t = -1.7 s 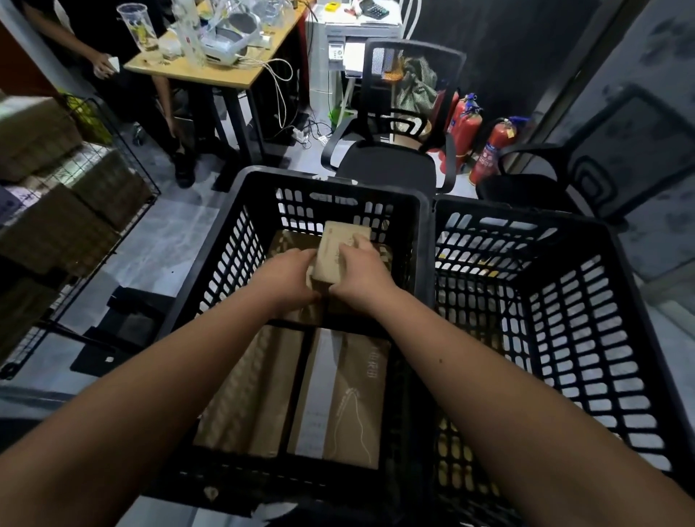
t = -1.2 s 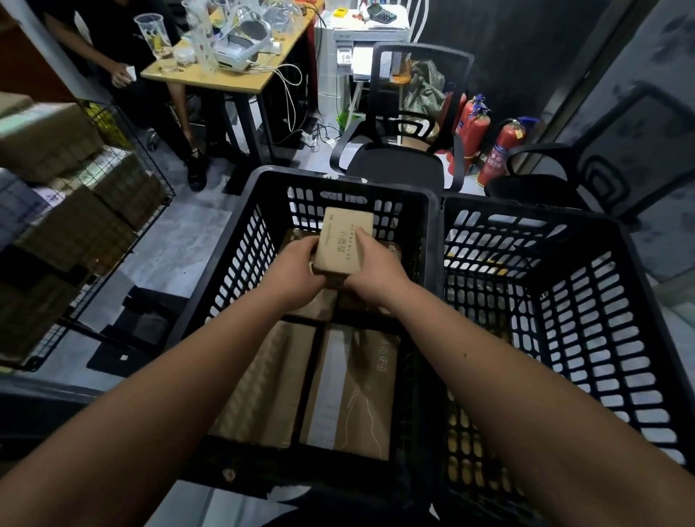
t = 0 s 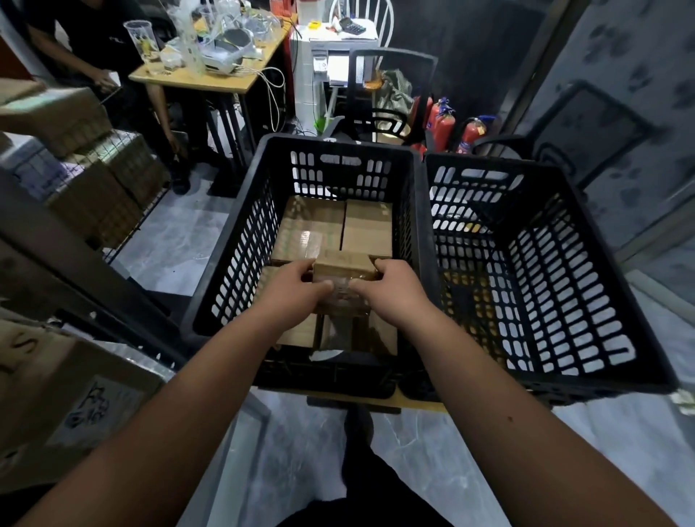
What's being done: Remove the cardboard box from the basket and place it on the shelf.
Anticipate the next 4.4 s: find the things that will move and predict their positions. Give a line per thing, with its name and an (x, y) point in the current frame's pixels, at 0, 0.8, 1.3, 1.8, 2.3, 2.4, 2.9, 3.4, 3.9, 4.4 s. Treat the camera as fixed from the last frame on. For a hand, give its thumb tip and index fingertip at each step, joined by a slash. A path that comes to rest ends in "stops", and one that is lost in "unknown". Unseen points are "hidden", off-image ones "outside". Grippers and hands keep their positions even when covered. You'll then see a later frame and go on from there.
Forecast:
small cardboard box marked 8825: (344, 278) (338, 273) (343, 259) (327, 234) (332, 259) (331, 258) (332, 247) (338, 241) (326, 252) (279, 276)
left hand: (328, 283)/(330, 266) (322, 261)/(325, 276) (338, 265)/(320, 231) (329, 250)/(330, 249) (316, 256)/(310, 232) (315, 256)/(307, 237) (320, 261)/(314, 266) (325, 262)/(310, 234) (290, 267)/(281, 232) (241, 309)/(197, 275)
right hand: (350, 281)/(353, 276) (336, 301)/(342, 258) (359, 231)/(353, 253) (347, 250)/(348, 246) (357, 236)/(356, 236) (354, 235)/(367, 230) (355, 236)/(360, 228) (351, 253)/(351, 207) (328, 286)/(338, 218) (295, 307)/(278, 231)

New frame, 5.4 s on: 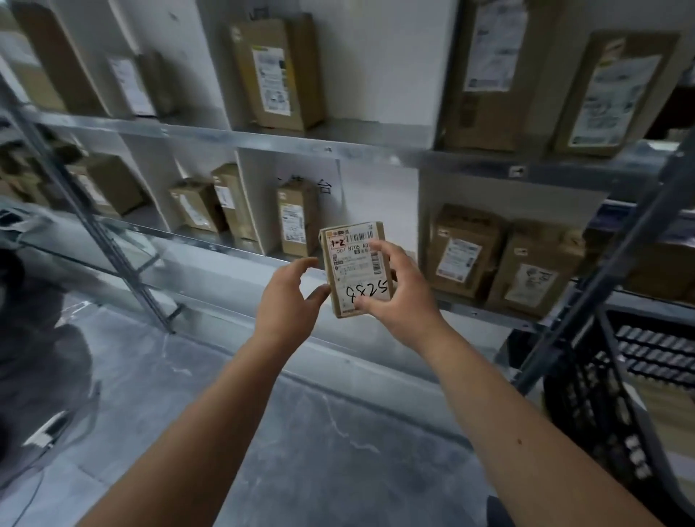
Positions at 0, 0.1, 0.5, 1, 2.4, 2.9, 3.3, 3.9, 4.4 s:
small cardboard box marked 8825: (356, 268) (329, 264) (214, 240) (118, 218) (187, 91) (202, 88) (203, 89) (203, 89) hidden
left hand: (330, 283)/(314, 258) (303, 279)/(288, 255) (187, 255)/(174, 226) (95, 232)/(81, 206) (175, 98)/(172, 75) (191, 96)/(191, 67) (171, 109)/(175, 87) (222, 185)/(242, 166) (320, 283)/(347, 268)
right hand: (356, 302)/(368, 243) (329, 295)/(337, 237) (211, 266)/(212, 214) (113, 242)/(110, 192) (188, 113)/(182, 55) (203, 111)/(196, 54) (182, 121)/(188, 76) (237, 196)/(256, 180) (322, 298)/(357, 290)

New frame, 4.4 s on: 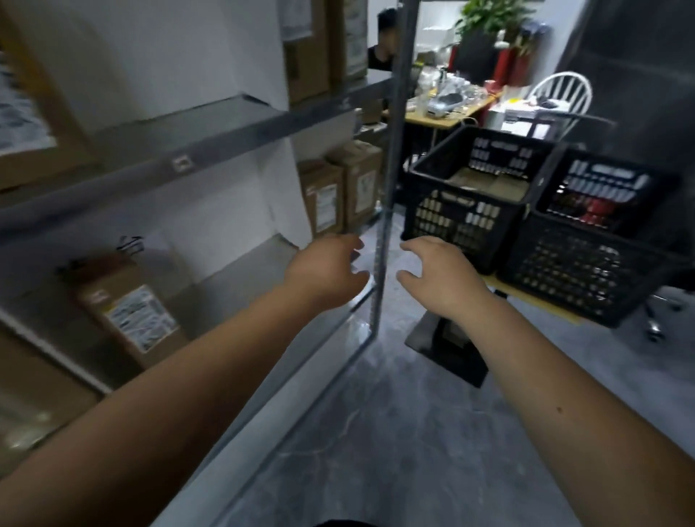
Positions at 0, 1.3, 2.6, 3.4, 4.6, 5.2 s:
cardboard box with red-lettered tape: hidden (463, 170) (445, 204) (447, 203) (485, 181) (485, 170)
left hand: (369, 270)/(361, 243) (466, 171)/(465, 163) (432, 203)/(430, 202) (436, 200)/(432, 204) (471, 175)/(475, 167) (476, 162)/(471, 168)
right hand: (396, 271)/(401, 241) (485, 175)/(490, 169) (458, 184)/(454, 187) (460, 179)/(450, 183) (500, 157)/(505, 174) (510, 153)/(500, 166)

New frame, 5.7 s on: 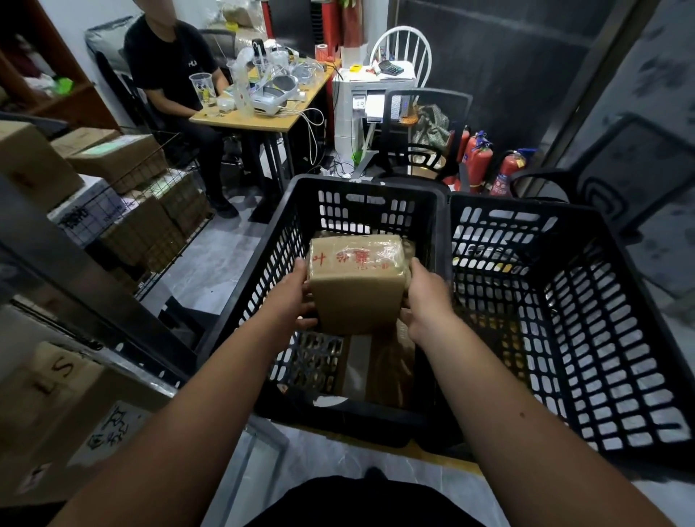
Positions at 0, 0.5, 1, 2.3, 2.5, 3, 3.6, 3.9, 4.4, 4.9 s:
cardboard box with red-lettered tape: (357, 283) (358, 260) (337, 249) (342, 250) (333, 242) (336, 230) (297, 226) (274, 326) hidden hidden
left hand: (302, 257)/(325, 273) (301, 289)/(317, 247) (304, 251)/(298, 250) (306, 256)/(302, 251) (304, 256)/(297, 253) (308, 289)/(298, 258) (258, 296)/(223, 257) (228, 408)/(143, 383) unknown
right hand: (411, 257)/(396, 268) (397, 245)/(387, 254) (368, 273)/(380, 244) (381, 238)/(411, 233) (362, 270)/(381, 230) (363, 270)/(370, 219) (331, 274)/(337, 202) (332, 355)/(323, 263) unknown

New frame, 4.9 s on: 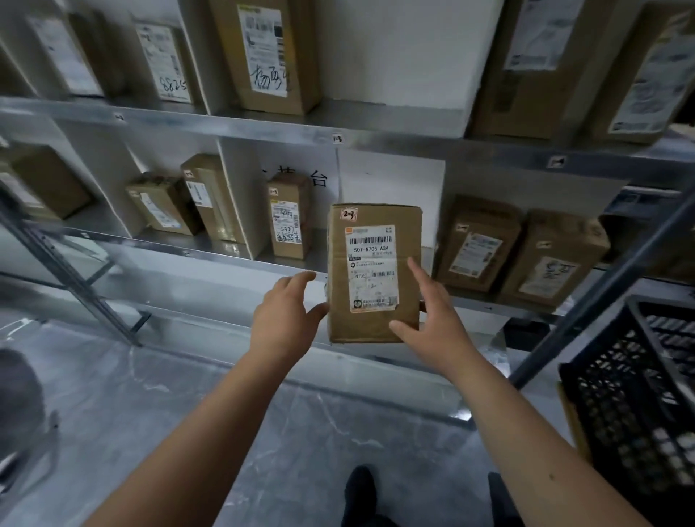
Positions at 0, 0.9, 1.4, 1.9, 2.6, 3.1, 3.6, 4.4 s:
cardboard box with red-lettered tape: (375, 273) (369, 230) (375, 224) (379, 217) (379, 216) (379, 216) hidden hidden
left hand: (326, 301)/(310, 271) (336, 255)/(340, 235) (341, 246)/(350, 232) (354, 247)/(356, 233) (350, 269)/(354, 254) (416, 312)/(429, 297) (593, 374)/(620, 361) outside
right hand: (391, 322)/(410, 256) (377, 269)/(399, 238) (383, 257)/(400, 238) (388, 253)/(404, 235) (376, 285)/(392, 267) (422, 322)/(446, 308) (612, 398)/(645, 383) outside

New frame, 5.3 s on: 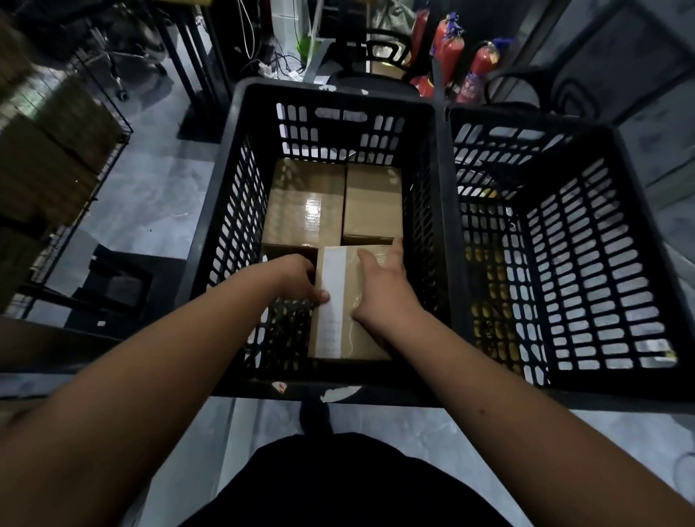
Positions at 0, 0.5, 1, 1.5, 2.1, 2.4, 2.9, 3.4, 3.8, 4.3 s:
cardboard box with white tape stripe: (354, 301) (345, 300) (337, 267) (340, 234) (342, 241) (336, 217) (335, 229) (325, 207) (335, 162) (345, 202)
left hand: (330, 298)/(318, 284) (319, 294)/(314, 284) (301, 234)/(299, 222) (262, 211)/(282, 225) (272, 205)/(297, 219) (270, 205)/(280, 219) (289, 197)/(276, 204) (293, 211)/(285, 205) (323, 203)/(295, 192) (308, 198)/(298, 196)
right hand: (361, 310)/(360, 251) (351, 306)/(392, 235) (373, 222)/(376, 222) (416, 199)/(385, 208) (390, 215)/(372, 227) (395, 217)/(384, 212) (368, 238)/(374, 217) (384, 204)/(398, 175) (367, 207)/(387, 188) (391, 207)/(389, 194)

